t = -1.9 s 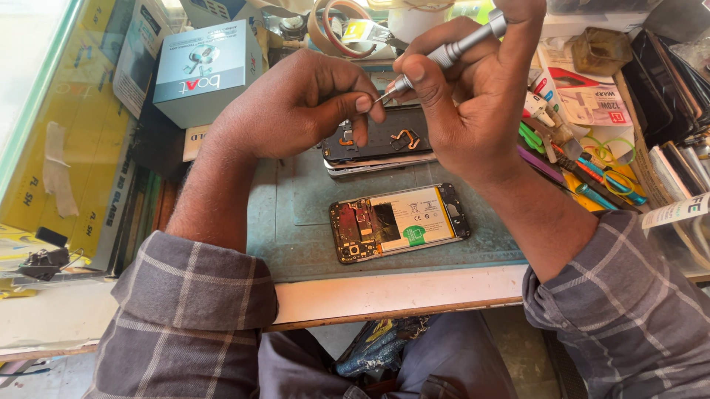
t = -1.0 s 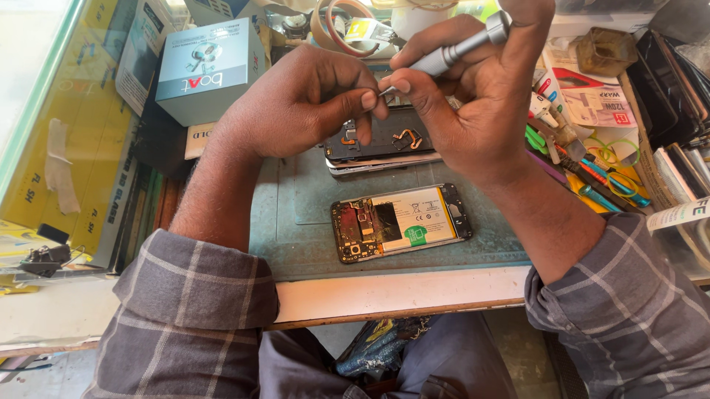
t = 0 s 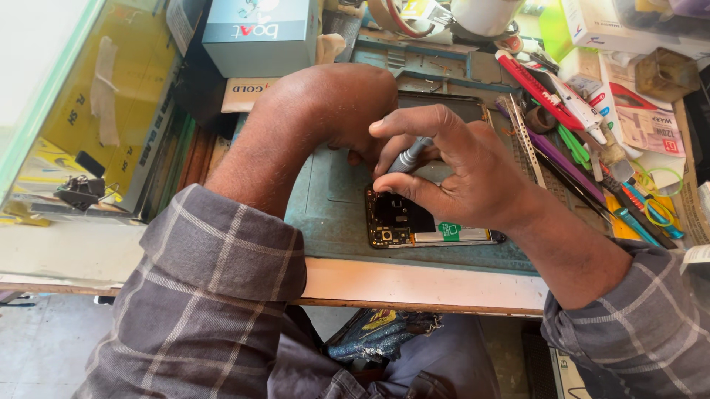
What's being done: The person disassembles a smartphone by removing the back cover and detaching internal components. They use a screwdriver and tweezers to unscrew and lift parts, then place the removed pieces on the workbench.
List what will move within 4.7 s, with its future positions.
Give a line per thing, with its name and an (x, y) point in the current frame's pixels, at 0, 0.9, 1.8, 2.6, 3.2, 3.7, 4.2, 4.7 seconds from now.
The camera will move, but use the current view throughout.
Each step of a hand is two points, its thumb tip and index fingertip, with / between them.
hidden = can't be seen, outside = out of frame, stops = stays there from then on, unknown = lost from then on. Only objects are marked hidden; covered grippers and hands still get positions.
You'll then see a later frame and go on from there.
silver precision screwdriver: (408, 157) (388, 190) (395, 195) (398, 193) (400, 190) (394, 193) (396, 191) (482, 161)
left hand: (359, 164)/(372, 154) (366, 143)/(368, 138) (362, 162)/(366, 153) (358, 170)/(361, 161) (358, 168)/(362, 159) (362, 159)/(373, 152) (364, 156)/(371, 151) (374, 177)/(368, 160)
right hand: (381, 189)/(381, 128) (386, 217)/(360, 166) (379, 228)/(368, 183) (382, 235)/(378, 183) (382, 224)/(381, 180) (379, 228)/(363, 183) (383, 221)/(372, 177) (469, 195)/(447, 161)

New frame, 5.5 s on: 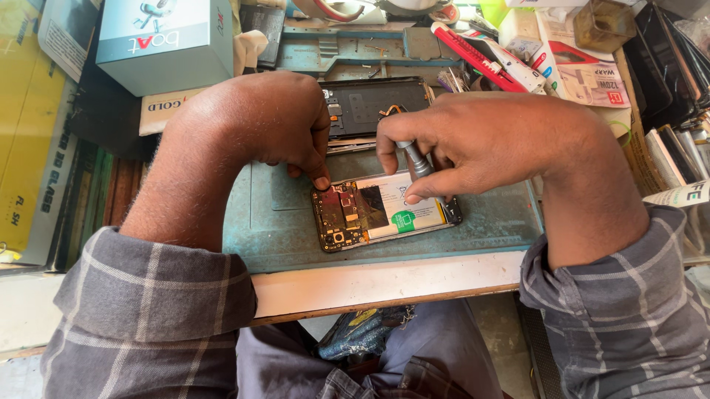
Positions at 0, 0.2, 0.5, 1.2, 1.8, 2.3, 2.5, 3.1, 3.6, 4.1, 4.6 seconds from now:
silver precision screwdriver: (417, 161) (420, 158) (416, 162) (417, 159) (411, 161) (405, 99) (410, 77) (412, 60) (454, 6) outside outside
left hand: (311, 176)/(312, 164) (311, 177)/(313, 166) (311, 177)/(310, 165) (311, 174)/(314, 164) (311, 175)/(315, 161) (354, 186)/(367, 149) (366, 176)/(381, 146) (365, 142)/(372, 134) (371, 64)/(369, 64) (366, 35)/(363, 40) (378, 33)/(372, 38)
right hand: (410, 203)/(390, 167) (411, 198)/(392, 161) (409, 202)/(390, 164) (409, 202)/(389, 163) (406, 200)/(378, 165) (381, 136)/(364, 63) (375, 107)/(377, 21) (379, 79)/(396, 2) (434, 16)/outside (449, 12)/outside (451, 29)/outside

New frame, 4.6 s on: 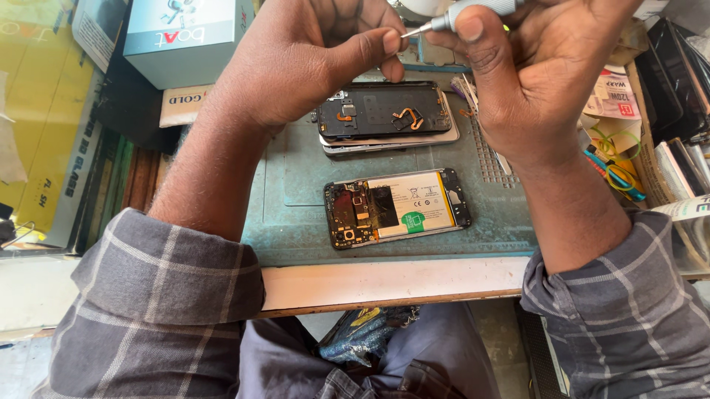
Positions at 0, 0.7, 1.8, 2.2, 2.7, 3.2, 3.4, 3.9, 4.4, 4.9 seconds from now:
silver precision screwdriver: (475, 9) (472, 10) (411, 101) (455, 61) (410, 118) (362, 183) (362, 179) (360, 178) (357, 189) (378, 173)
left hand: (404, 38)/(397, 43) (407, 42)/(398, 52) (357, 223)/(363, 161) (388, 202)/(363, 179) (376, 168)/(360, 173) (351, 174)/(356, 167) (349, 174)/(355, 165) (354, 183)/(352, 162) (346, 183)/(353, 163) (349, 177)/(350, 161)
right hand: (473, 37)/outside (455, 41)/outside (378, 129)/(427, 28) (436, 83)/outside (382, 146)/(416, 48) (345, 219)/(328, 170) (347, 213)/(332, 169) (349, 218)/(336, 172) (368, 218)/(344, 185) (376, 202)/(358, 170)

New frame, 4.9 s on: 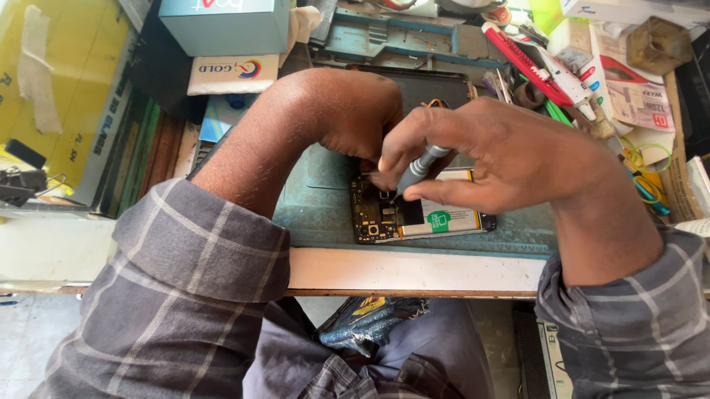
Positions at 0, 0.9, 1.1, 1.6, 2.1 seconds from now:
right hand: (414, 198)/(398, 163) (398, 203)/(382, 155) (401, 202)/(389, 166) (422, 200)/(396, 171) (404, 194)/(392, 172)

